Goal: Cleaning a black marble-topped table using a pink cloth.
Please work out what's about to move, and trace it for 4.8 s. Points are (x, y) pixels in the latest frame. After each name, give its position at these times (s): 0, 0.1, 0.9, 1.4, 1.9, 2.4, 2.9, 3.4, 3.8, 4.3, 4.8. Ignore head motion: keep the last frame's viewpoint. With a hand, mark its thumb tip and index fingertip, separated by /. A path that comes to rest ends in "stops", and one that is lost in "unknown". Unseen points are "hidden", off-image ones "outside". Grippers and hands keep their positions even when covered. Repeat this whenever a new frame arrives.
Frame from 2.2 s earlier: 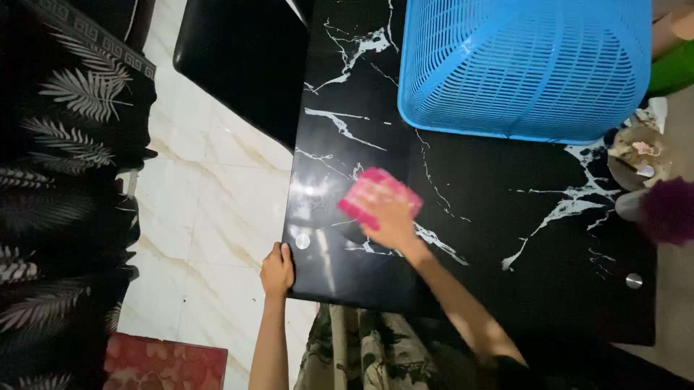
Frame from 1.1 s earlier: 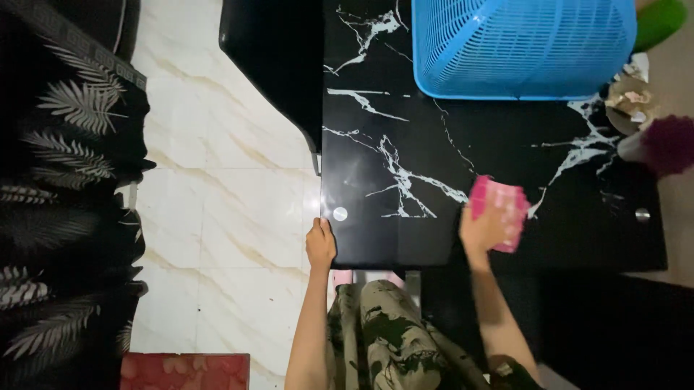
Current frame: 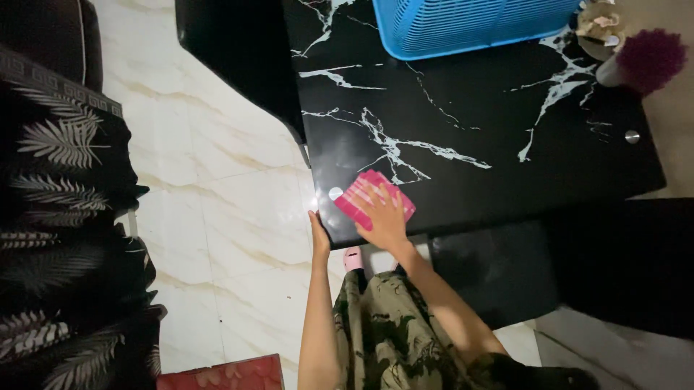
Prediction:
pink checked cloth: (374, 202) (390, 198) (546, 199) (548, 201) (546, 144) (545, 122) (509, 171) (475, 218) (467, 168) (475, 122) (453, 164)
left hand: (308, 211)/(326, 204) (307, 213)/(321, 207) (308, 218)/(322, 213) (322, 226)/(317, 236) (321, 232)/(319, 241) (324, 235)/(323, 241) (330, 232)/(328, 239) (341, 231)/(337, 237) (343, 234)/(340, 241) (348, 233)/(345, 241) (348, 229)/(346, 237)
right hand: (356, 226)/(352, 194) (369, 221)/(368, 188) (512, 199)/(538, 174) (512, 198)/(543, 174) (511, 141)/(543, 114) (512, 120)/(544, 94) (479, 173)/(502, 147) (448, 219)/(465, 194) (441, 173)/(455, 146) (449, 123)/(466, 95) (430, 169)/(444, 143)

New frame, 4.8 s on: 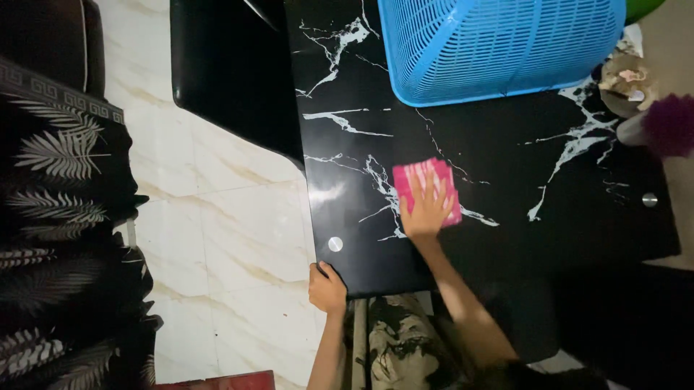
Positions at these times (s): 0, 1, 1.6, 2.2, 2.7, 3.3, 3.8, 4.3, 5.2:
pink checked cloth: (426, 194) (390, 165) (371, 143) (356, 245) (337, 166) (347, 168) (373, 253) (448, 192) (517, 214)
left hand: (321, 262)/(320, 268) (328, 260)/(324, 264) (327, 261)/(324, 266) (335, 281)/(336, 281) (338, 286)/(338, 283) (343, 291)/(327, 281) (336, 292)/(316, 283) stops
right hand: (403, 199)/(416, 173) (365, 173)/(373, 142) (348, 156)/(352, 125) (334, 265)/(331, 236) (313, 183)/(315, 153) (325, 185)/(325, 156) (354, 277)/(348, 248) (421, 204)/(430, 176) (483, 212)/(517, 188)

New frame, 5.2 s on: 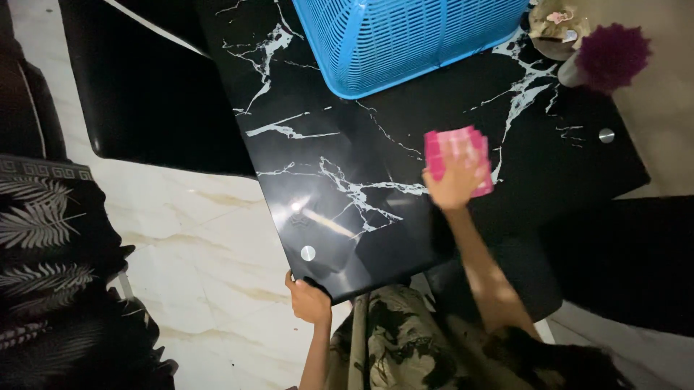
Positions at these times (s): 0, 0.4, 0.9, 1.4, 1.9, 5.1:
pink checked cloth: (458, 163) (350, 207) (375, 224) (486, 205) (386, 253) (654, 174)
left hand: (296, 277)/(287, 271) (306, 275)/(283, 270) (301, 274)/(287, 266) (296, 272)/(288, 265) (303, 276)/(298, 262) unknown
right hand: (428, 169)/(450, 137) (328, 227)/(327, 197) (355, 246)/(350, 218) (458, 208)/(477, 180) (360, 268)/(364, 240) (620, 171)/(660, 149)

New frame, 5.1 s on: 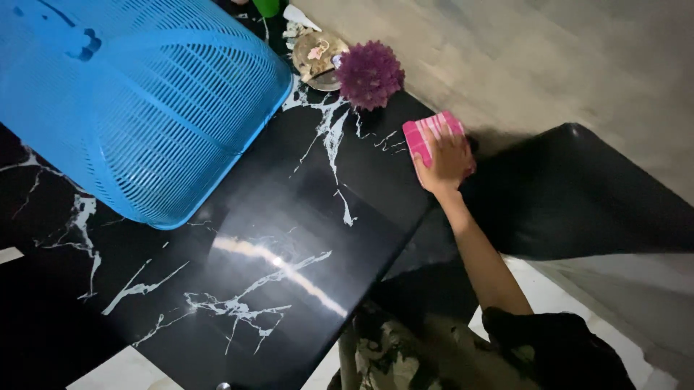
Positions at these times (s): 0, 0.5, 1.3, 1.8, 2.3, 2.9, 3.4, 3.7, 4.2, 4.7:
pink checked cloth: (439, 146) (382, 155) (296, 128) (322, 224) (293, 204) (235, 280) (258, 279) (331, 193) (345, 182) (265, 322)
right hand: (417, 156)/(427, 126) (354, 171)/(355, 139) (282, 151)/(271, 118) (308, 248)/(297, 220) (280, 228)/(266, 199) (227, 310)/(204, 290) (252, 309)/(228, 293) (317, 204)/(308, 185) (326, 198)/(321, 167) (265, 354)/(240, 334)

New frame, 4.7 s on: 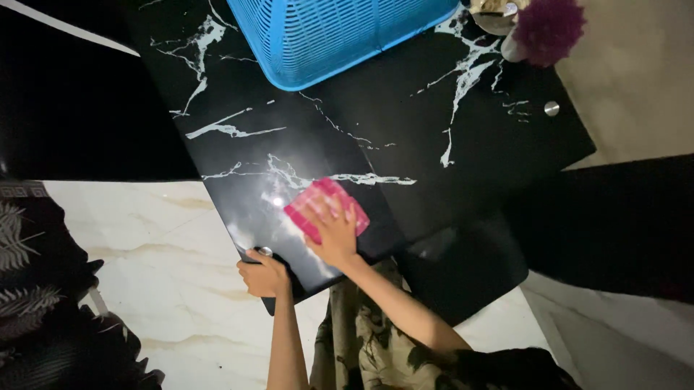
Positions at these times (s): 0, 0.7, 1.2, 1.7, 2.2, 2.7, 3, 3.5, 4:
pink checked cloth: (326, 213) (440, 201) (435, 209) (301, 212) (260, 148) (265, 206) (306, 253) (341, 248) (377, 250)
left hand: (249, 250)/(251, 264) (238, 257)/(243, 265) (250, 247)/(243, 260) (257, 254)/(246, 256) (263, 256)/(246, 253) (251, 256)/(249, 247) (245, 254)/(255, 244) (251, 252)/(253, 238) (291, 249)/(266, 235)
right hand: (305, 237)/(304, 205) (414, 204)/(424, 180) (409, 215)/(425, 188) (281, 237)/(275, 206) (241, 175)/(233, 143) (250, 233)/(235, 205) (296, 279)/(278, 254) (321, 272)/(317, 243) (353, 272)/(356, 240)

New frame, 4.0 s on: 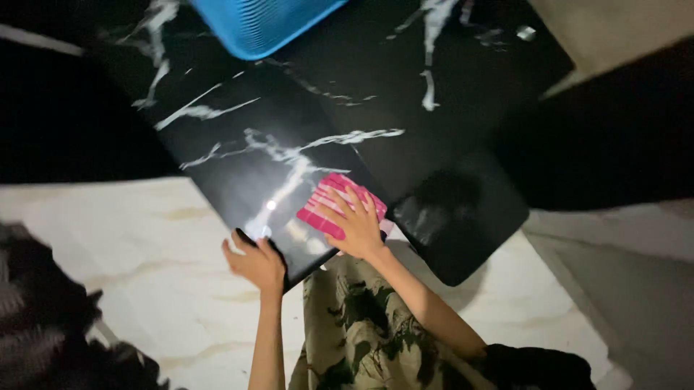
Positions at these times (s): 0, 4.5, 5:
pink checked cloth: (342, 207) (524, 176) (464, 200)
left hand: (263, 238)/(233, 233) (266, 214)/(249, 207) (275, 215)/(255, 210)
right hand: (327, 236)/(317, 205) (483, 170)/(533, 153) (425, 200)/(465, 175)

